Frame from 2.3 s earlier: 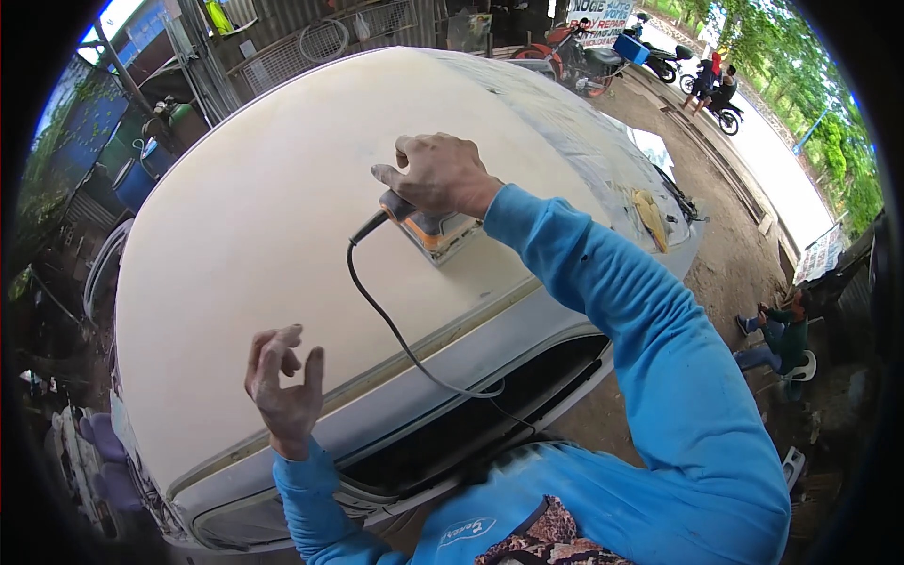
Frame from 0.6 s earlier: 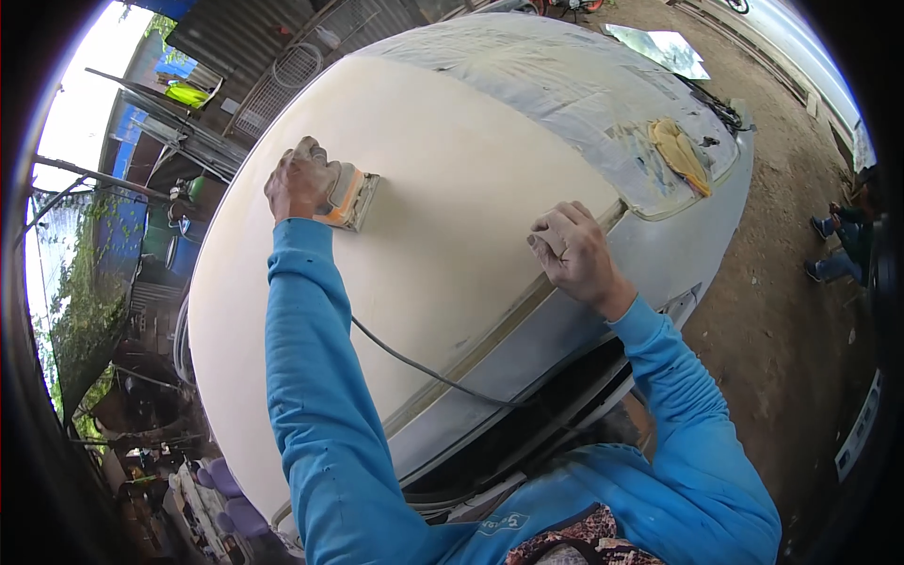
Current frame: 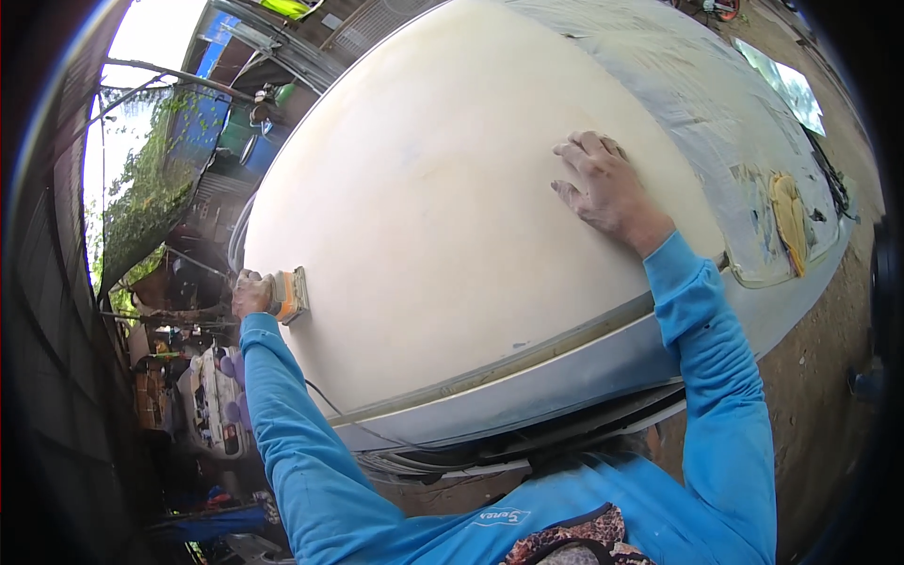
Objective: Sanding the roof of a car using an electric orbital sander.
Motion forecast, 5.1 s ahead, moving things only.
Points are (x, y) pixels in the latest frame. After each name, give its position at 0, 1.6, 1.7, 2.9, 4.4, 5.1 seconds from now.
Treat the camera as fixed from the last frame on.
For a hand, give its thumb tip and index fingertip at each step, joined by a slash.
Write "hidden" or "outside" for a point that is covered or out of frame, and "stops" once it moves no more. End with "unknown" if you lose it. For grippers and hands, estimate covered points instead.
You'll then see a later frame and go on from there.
orange and grey electric sander: (284, 294) (265, 308) (264, 314) (327, 152) (505, 85) (566, 69)
left hand: (269, 273)/(256, 272) (247, 286)/(243, 286) (246, 296)/(241, 295) (315, 128)/(301, 129) (509, 50)/(486, 29) (581, 44)/(570, 17)
right hand: (561, 183)/(563, 151) (575, 191)/(570, 152) (576, 192)/(569, 151) (583, 192)/(574, 151) (568, 191)/(570, 150) (683, 280)/(694, 244)

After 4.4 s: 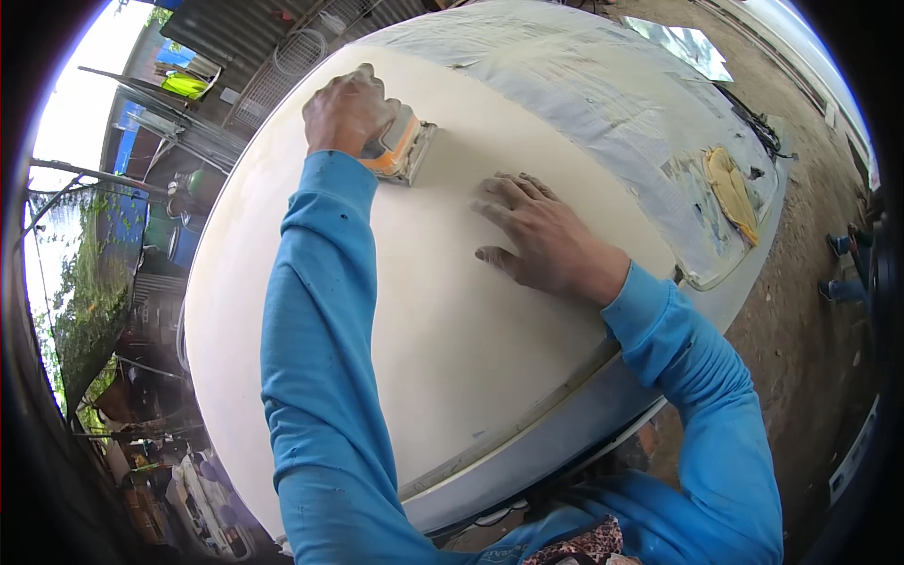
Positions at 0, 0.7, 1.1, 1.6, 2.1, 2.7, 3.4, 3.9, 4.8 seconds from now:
orange and grey electric sander: (394, 143) (458, 107) (466, 103) (464, 104) (493, 108) (537, 140) (590, 174) (600, 183) (549, 135)
left hand: (391, 102)/(364, 83) (469, 74)/(452, 45) (482, 66)/(463, 40) (476, 66)/(451, 33) (498, 64)/(477, 42) (550, 94)/(527, 55) (607, 123)/(589, 78) (616, 137)/(595, 89) (573, 100)/(547, 56)
right hand: (487, 251)/(479, 203) (636, 308)/(640, 269) (637, 308)/(643, 271) (634, 307)/(641, 270) (630, 307)/(639, 271) (635, 304)/(642, 272) (641, 297)/(649, 273) (653, 303)/(662, 294) (658, 316)/(666, 300)

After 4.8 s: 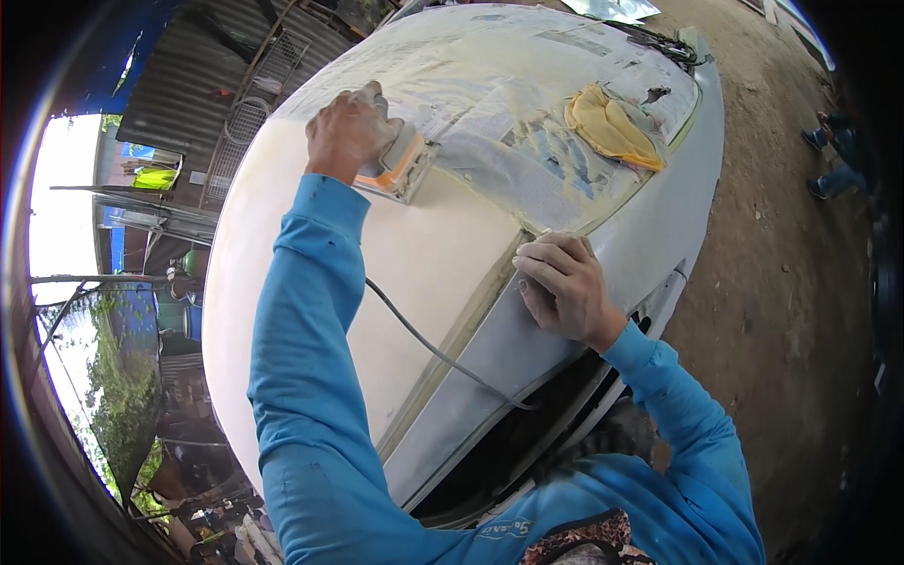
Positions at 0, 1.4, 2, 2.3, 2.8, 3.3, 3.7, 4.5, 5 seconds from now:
orange and grey electric sander: (395, 158) (309, 144) (328, 135) (340, 140) (316, 134) (395, 169) (325, 230) (259, 409) (272, 358)
left hand: (399, 122)/(374, 93) (303, 119)/(283, 105) (322, 106)/(307, 91) (337, 111)/(323, 96) (307, 110)/(293, 102) (392, 132)/(375, 107) (311, 198)/(289, 177) (235, 402)/(210, 395) (245, 342)/(226, 336)
right hand: (530, 280)/(523, 263) (542, 289)/(529, 269) (543, 288)/(530, 267) (545, 289)/(532, 268) (545, 288)/(531, 271) (533, 276)/(523, 264) (532, 270)/(524, 262) (533, 261)/(528, 258) (534, 256)/(528, 255)

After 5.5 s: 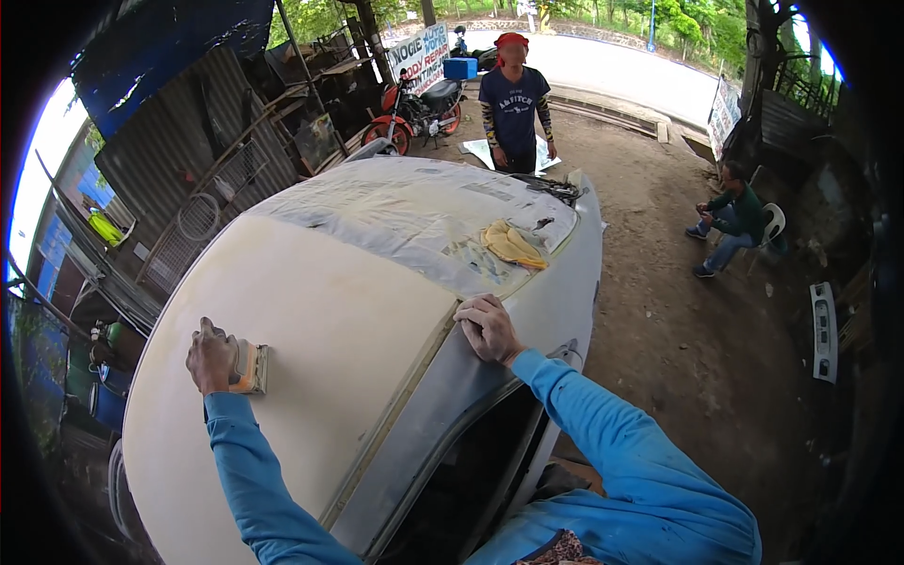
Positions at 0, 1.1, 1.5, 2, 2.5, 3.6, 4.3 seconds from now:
orange and grey electric sander: (246, 367) (234, 395) stops
left hand: (225, 338)/(209, 327) (213, 368)/(197, 360) (209, 369)/(194, 363) stops

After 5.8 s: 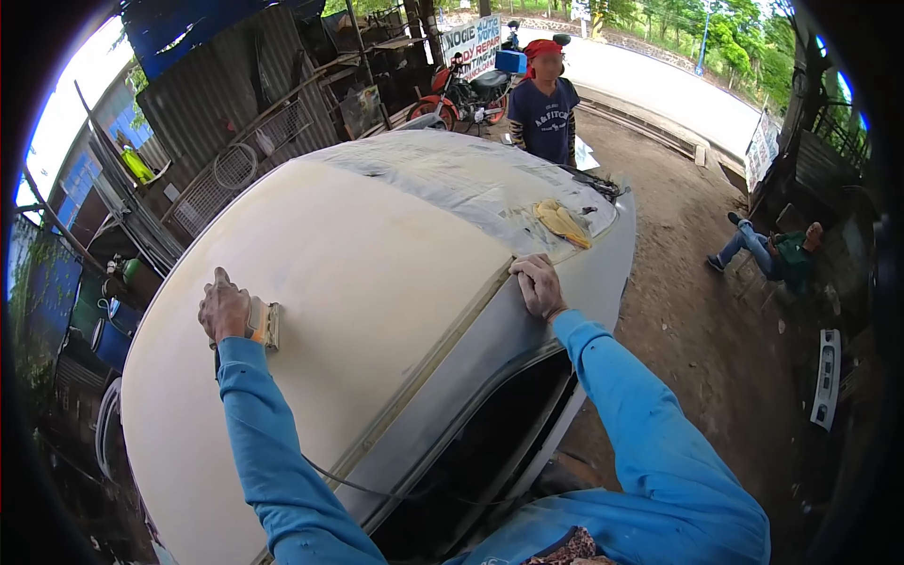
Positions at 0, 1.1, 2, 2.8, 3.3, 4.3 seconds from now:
right hand: (522, 271)/(515, 270) (523, 270)/(516, 270) (522, 271)/(516, 270) (522, 270)/(516, 270) (523, 271)/(516, 270) (409, 321)/(404, 310)

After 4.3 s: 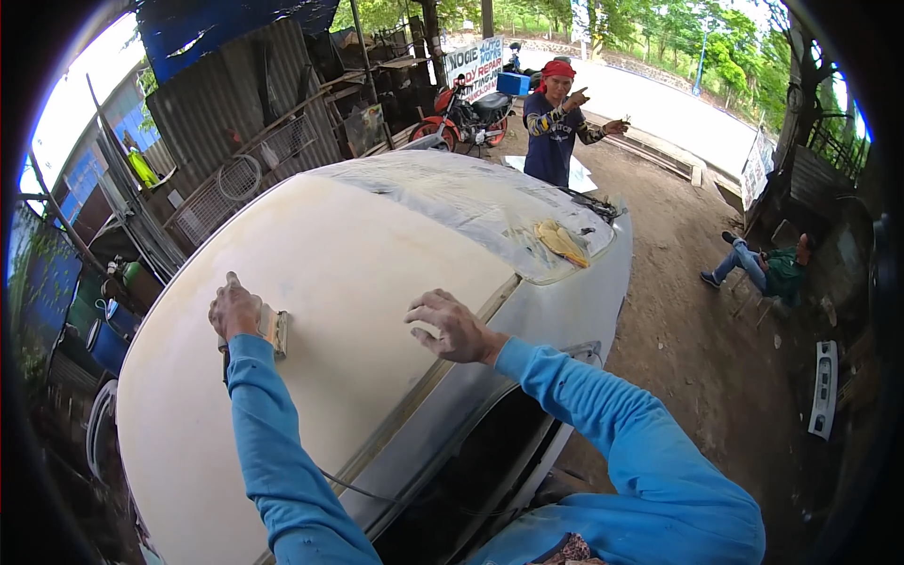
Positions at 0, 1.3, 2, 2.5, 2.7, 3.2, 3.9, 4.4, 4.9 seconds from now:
yellow cloth rag: (561, 243) (561, 243) (552, 235) (386, 319) (331, 420) (483, 233) (364, 269) (463, 267) (396, 351)
right hand: (417, 332)/(412, 321) (373, 361)/(354, 318) (551, 245)/(561, 232) (421, 346)/(411, 325) (329, 470)/(310, 447) (480, 243)/(475, 233) (362, 294)/(345, 274) (459, 292)/(449, 272) (390, 394)/(366, 363)

